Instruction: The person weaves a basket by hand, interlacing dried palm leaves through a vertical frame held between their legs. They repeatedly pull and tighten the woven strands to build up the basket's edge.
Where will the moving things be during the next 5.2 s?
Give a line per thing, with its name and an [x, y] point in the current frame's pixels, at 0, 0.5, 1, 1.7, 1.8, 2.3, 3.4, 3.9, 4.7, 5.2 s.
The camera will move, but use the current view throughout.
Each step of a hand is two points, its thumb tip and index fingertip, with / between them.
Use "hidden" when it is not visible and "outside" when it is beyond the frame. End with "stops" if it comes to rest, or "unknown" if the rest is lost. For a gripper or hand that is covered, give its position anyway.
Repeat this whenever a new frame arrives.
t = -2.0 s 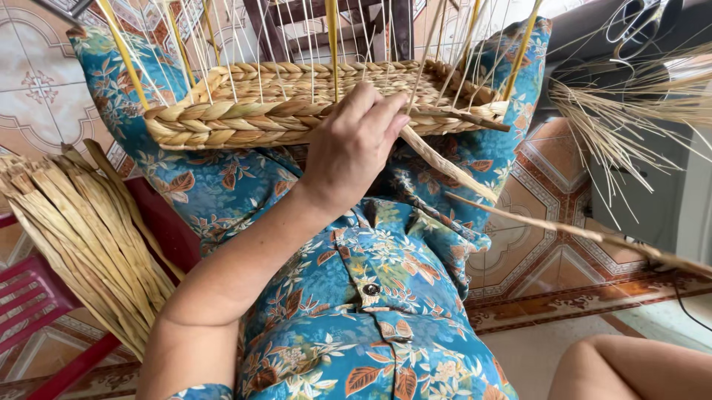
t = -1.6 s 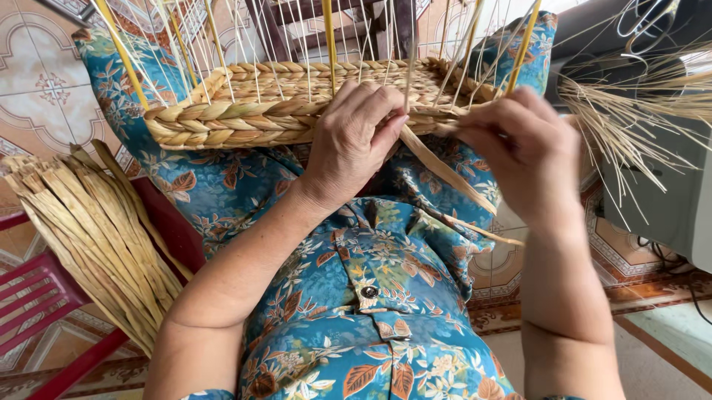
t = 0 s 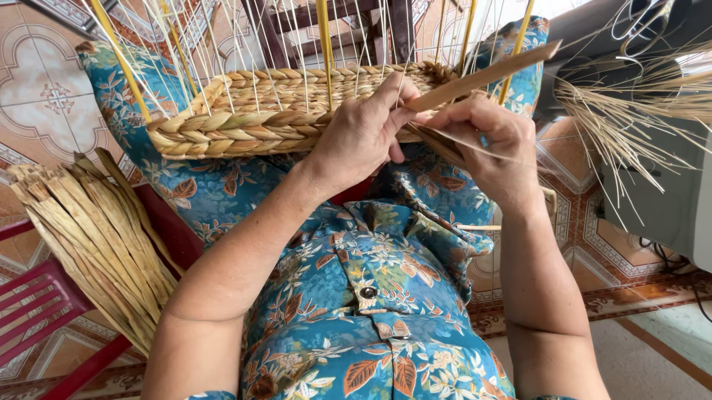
woven basket with yellow frame: [325, 102] [323, 101] [323, 100] [316, 92] [315, 93] [319, 92] [317, 86] [314, 86] [296, 86] [296, 86]
thin dried palm leaf strand: [478, 228] [463, 168] [459, 151] [567, 59] [595, 78] [576, 90] [511, 100] [483, 131] [472, 158] [472, 158]
left hand: [415, 113]/[416, 85] [429, 111]/[432, 107] [438, 95]/[429, 85] [440, 110]/[446, 93] [443, 102]/[448, 84] [453, 109]/[455, 96] [459, 92]/[456, 95] [470, 85]/[471, 88] [45, 102]/[40, 85] [106, 194]/[93, 194]
right hand: [447, 123]/[441, 121] [485, 112]/[490, 106] [443, 154]/[457, 130] [495, 83]/[488, 80] [529, 83]/[513, 88] [468, 122]/[491, 97] [486, 108]/[488, 78] [514, 98]/[539, 83] [499, 196]/[493, 199] [506, 130]/[501, 126]

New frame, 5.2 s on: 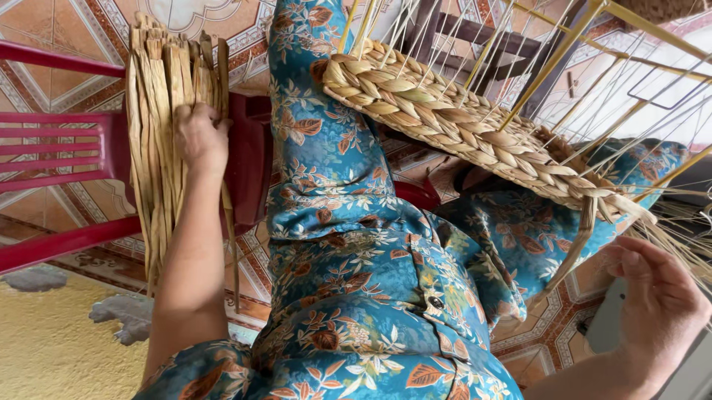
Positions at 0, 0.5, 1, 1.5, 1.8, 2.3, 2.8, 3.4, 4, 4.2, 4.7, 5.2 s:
woven basket with yellow frame: [489, 117] [489, 117] [489, 117] [493, 131] [491, 129] [496, 126] [492, 126] [491, 125] [495, 121] [490, 120] [474, 116] [484, 118]
long dried palm leaf strand: hidden [303, 74] [600, 286] [674, 320] outside outside outside outside outside outside [635, 310] [633, 298]
thin dried palm leaf strand: [576, 244] [576, 244] [576, 244] [576, 244] [581, 239] [588, 242] [580, 247] [576, 224] [663, 216] [696, 201] [702, 224] [636, 225]
left hand: [226, 109]/[215, 104] [280, 118]/[287, 115] [500, 262]/[512, 244] [570, 223]/[585, 210] [601, 203]/[614, 186] [600, 204]/[613, 202] [580, 219]/[594, 216] [607, 194]/[612, 185] [605, 201]/[596, 196] [604, 204]/[616, 198] [612, 191]/[601, 194] [634, 202]/[625, 202]
right hand: [631, 249]/[625, 242] [552, 237]/[554, 212] outside outside [646, 253]/[664, 228] [622, 223]/[641, 220] [610, 217]/[629, 196] [582, 237]/[625, 222] [669, 225]/[668, 226] [658, 204]/[676, 191] outside [628, 222]/[631, 211]

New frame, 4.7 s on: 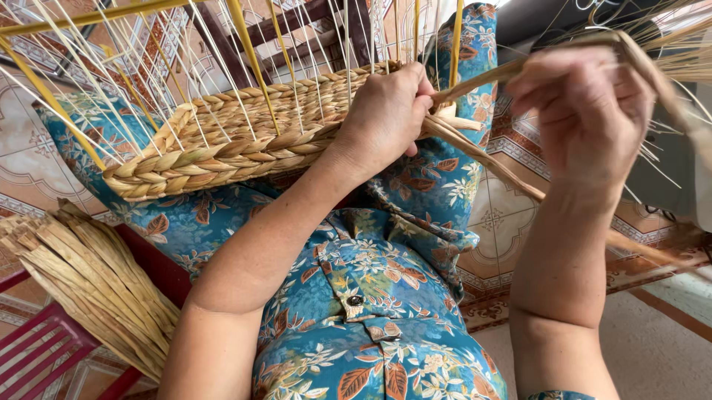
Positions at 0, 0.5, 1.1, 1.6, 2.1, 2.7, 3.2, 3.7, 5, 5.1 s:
long dried palm leaf strand: [523, 187] [508, 179] [496, 141] [585, 50] [450, 19] [454, 30] [458, 34] [467, 32] [620, 29] [649, 22]
thin dried palm leaf strand: [523, 67] [491, 99] [507, 80] [474, 119] [554, 81] [550, 77] hidden hidden [608, 78] [600, 56]
left hand: [429, 95]/[425, 103] [444, 95]/[445, 98] [441, 87]/[437, 80] [453, 101]/[441, 103] [448, 83]/[434, 92] [432, 57]/[437, 72] [431, 55]/[429, 59] [422, 59]/[419, 66] [462, 83]/[450, 65] [459, 78]/[452, 58]
right hand: [564, 70]/[538, 67] [477, 105]/[474, 93] [454, 139]/[462, 112] [497, 82]/[506, 80] [456, 57]/[462, 41] [469, 64]/[462, 60] [480, 51]/[466, 57] [481, 54]/[458, 49] [445, 68]/[450, 60] [448, 68]/[454, 57]

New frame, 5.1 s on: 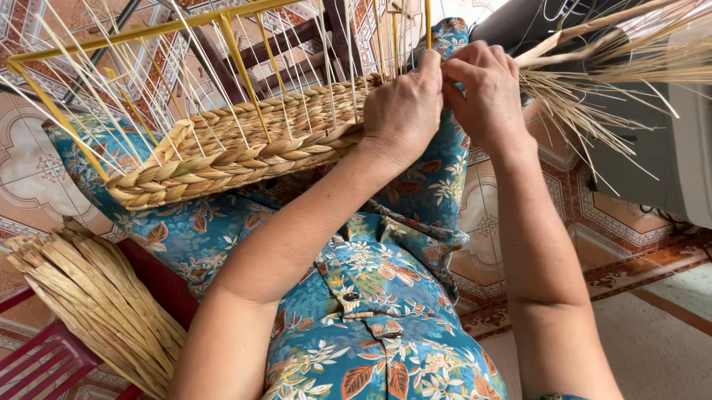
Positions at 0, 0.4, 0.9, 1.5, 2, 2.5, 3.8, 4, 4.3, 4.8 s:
woven basket with yellow frame: [267, 124] [235, 115] [305, 160] [239, 221] [250, 199] [234, 212] [241, 192] [235, 199] [238, 199] [214, 218]
long dried palm leaf strand: [601, 22] [535, 10] [414, 343] [332, 346] [333, 351] [317, 369] [327, 210] [361, 233] [323, 251] [344, 252]
thin dried palm leaf strand: [567, 58] outside [368, 260] [316, 321] [357, 261] [291, 257] [285, 255] [271, 263] [304, 288] [281, 272]
left hand: [442, 82]/[434, 64] outside [175, 243]/[169, 237] [213, 266]/[197, 266] [207, 243]/[201, 244] [208, 259]/[213, 255] [232, 238]/[230, 232] [254, 226]/[244, 226] [249, 265]/[253, 251] [208, 277]/[183, 266]
right hand: [431, 73]/[436, 63] [456, 88]/[456, 61] [458, 171]/[464, 133] [361, 241]/[350, 235] [236, 273]/[233, 267] [283, 251]/[279, 238] [247, 238]/[246, 237] [255, 290]/[245, 278] [321, 257]/[321, 227] [322, 271]/[331, 247]

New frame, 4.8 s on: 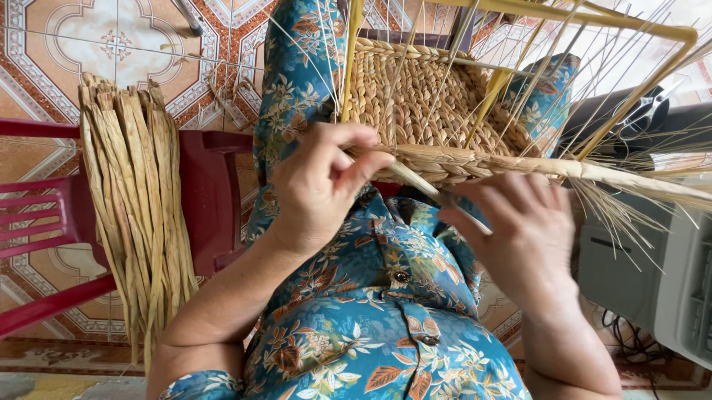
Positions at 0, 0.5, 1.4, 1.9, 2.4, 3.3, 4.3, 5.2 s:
long dried palm leaf strand: [556, 169] [643, 232] [478, 204] [483, 214] [639, 249] [605, 226] [596, 204] [598, 251]
thin dried palm leaf strand: [428, 189] [498, 153] [560, 141] [542, 176] [566, 216] [613, 293] [458, 204] [463, 78]
left hand: [385, 157]/[366, 139] [423, 157]/[416, 151] [418, 148]/[410, 150] [423, 145]/[423, 143] [431, 166]/[433, 160] [437, 163]/[428, 157] [451, 150]/[442, 147] [451, 156]/[453, 156]
right hand: [444, 213]/[465, 193] [488, 162]/[490, 156] [493, 168]/[516, 118] [507, 188]/[509, 177] [482, 192]/[489, 173] [451, 170]/[459, 161] [469, 218]/[484, 217] [483, 135]/[493, 96]

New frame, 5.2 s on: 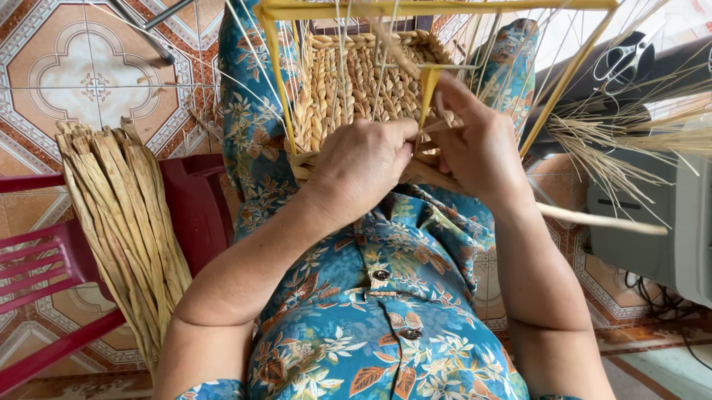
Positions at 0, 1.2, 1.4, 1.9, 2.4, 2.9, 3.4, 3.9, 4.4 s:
long dried palm leaf strand: [567, 216] [468, 204] [470, 203] [624, 252] [448, 151] [575, 183] [575, 155] [511, 164] [629, 184]
thin dried palm leaf strand: [406, 64] [501, 167] [595, 188] [610, 146] [601, 193] [603, 229] [447, 195] [468, 207] [575, 142]
left hand: [410, 143]/[412, 143] [371, 165]/[403, 129] [377, 185]/[392, 138] [427, 155]/[437, 138] [417, 163]/[425, 154] [416, 161]/[428, 153] [439, 149]/[439, 145] [433, 147]/[439, 146] [456, 161]/[454, 147]
right hand: [438, 117]/[441, 76] [556, 165]/[560, 178] [578, 188]/[574, 180] [477, 176]/[480, 154] [450, 146]/[458, 149] [437, 166]/[440, 134] [472, 186]/[471, 168] [497, 169]/[513, 164] [518, 146]/[504, 144]

